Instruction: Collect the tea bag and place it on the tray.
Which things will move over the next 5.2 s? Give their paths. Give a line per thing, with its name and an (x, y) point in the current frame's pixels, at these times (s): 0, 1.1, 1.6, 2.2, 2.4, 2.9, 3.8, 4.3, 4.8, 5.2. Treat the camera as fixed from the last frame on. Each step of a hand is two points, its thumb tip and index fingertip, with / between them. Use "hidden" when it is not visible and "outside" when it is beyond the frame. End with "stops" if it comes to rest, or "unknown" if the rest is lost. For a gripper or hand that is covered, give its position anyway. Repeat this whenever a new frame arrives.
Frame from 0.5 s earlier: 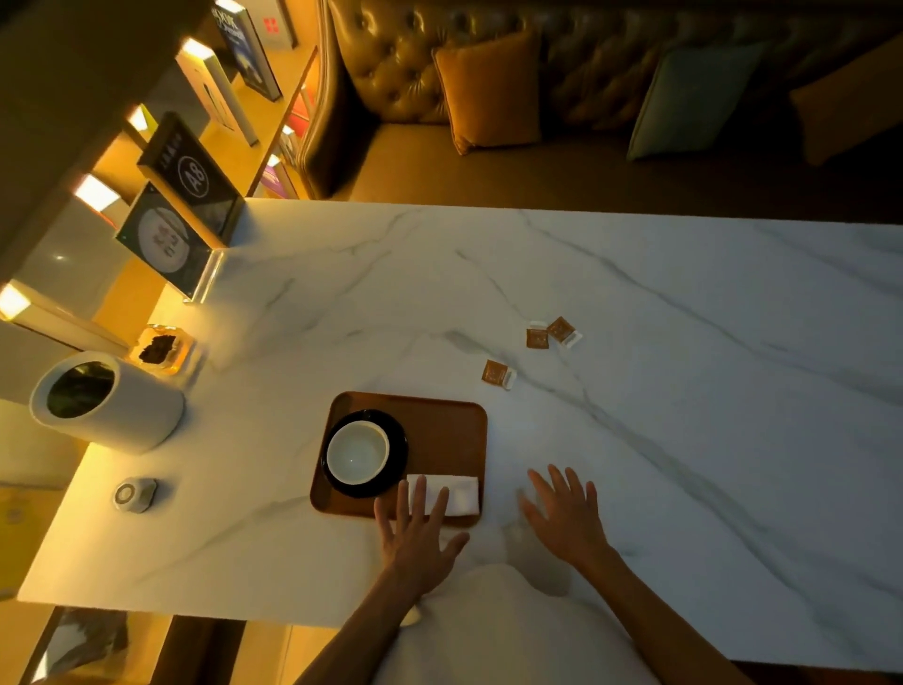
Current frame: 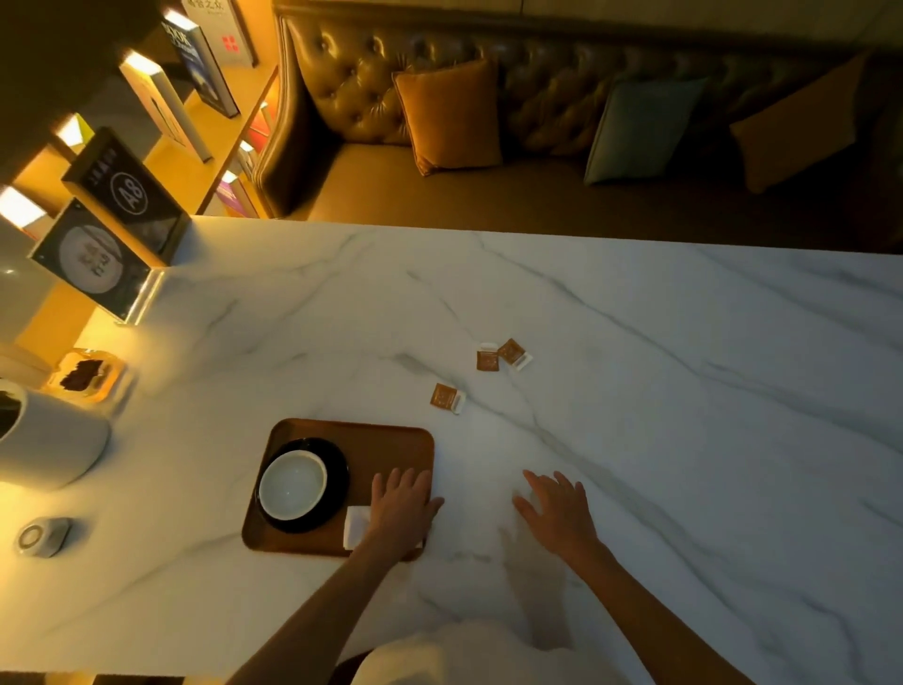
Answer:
brown and white tea bag: (447, 398) (450, 397) (466, 404) (434, 384) (428, 383) hidden hidden hidden hidden hidden
brown and white tea bag: (514, 354) (514, 354) (514, 354) (514, 354) (514, 354) (514, 354) (489, 373) (459, 399) (465, 395) (461, 378)
left hand: (440, 493)/(427, 475) (437, 404)/(433, 401) (460, 400)/(455, 401) (444, 389)/(447, 390) (437, 390)/(439, 387) (448, 368)/(457, 377) (430, 384)/(436, 390) (448, 371)/(467, 394) (464, 399)/(467, 394) (449, 376)/(453, 369)
right hand: (519, 496)/(528, 471) (465, 402)/(469, 403) (484, 395)/(484, 396) (494, 353)/(500, 362) (487, 359)/(499, 367) (446, 385)/(456, 383) (499, 364)/(505, 362) (458, 374)/(447, 378) (470, 383)/(459, 375) (469, 372)/(470, 368)

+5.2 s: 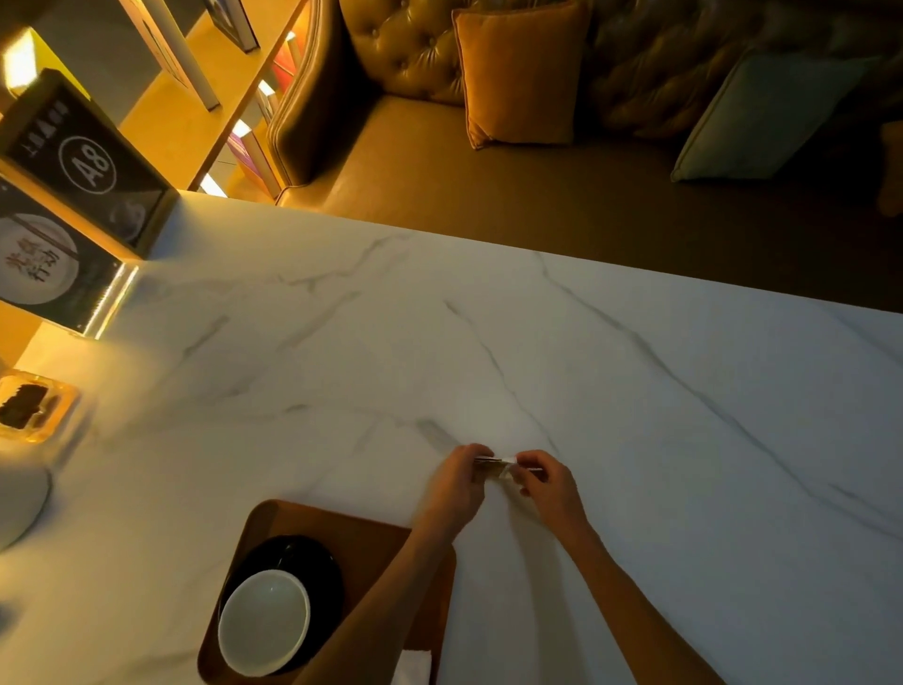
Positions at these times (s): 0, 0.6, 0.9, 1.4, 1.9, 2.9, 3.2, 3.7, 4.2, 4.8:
brown and white tea bag: (499, 465) (494, 477) (500, 473) (489, 579) outside (402, 614) (405, 594) stops
left hand: (485, 469)/(490, 457) (491, 477)/(489, 459) (489, 468)/(492, 464) (475, 568)/(482, 553) outside (385, 624)/(399, 622) (394, 606)/(406, 598) (392, 608)/(407, 602) (401, 604)/(408, 599) (391, 609)/(400, 601)
right hand: (513, 469)/(514, 463) (508, 472)/(508, 469) (508, 474)/(507, 468) (514, 572)/(504, 561) outside (430, 642)/(424, 604) (431, 622)/(425, 583) (427, 621)/(424, 585) (420, 623)/(423, 581) (413, 626)/(422, 586)

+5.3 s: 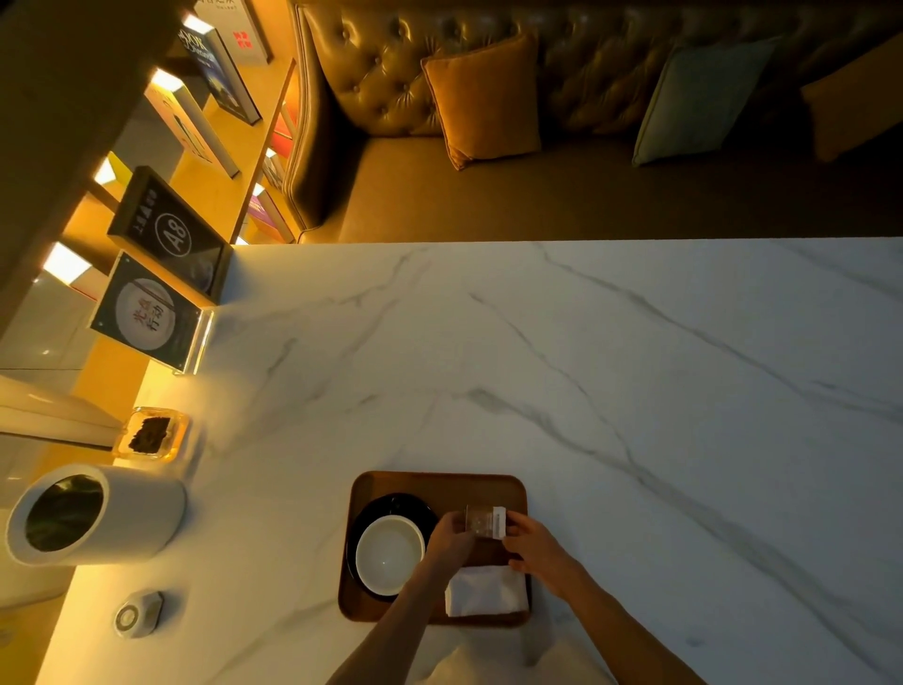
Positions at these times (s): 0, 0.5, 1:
left hand: (483, 534)/(472, 519) (448, 602)/(456, 575) (450, 614)/(452, 571)
right hand: (507, 543)/(504, 516) (538, 588)/(519, 577) (526, 621)/(514, 590)

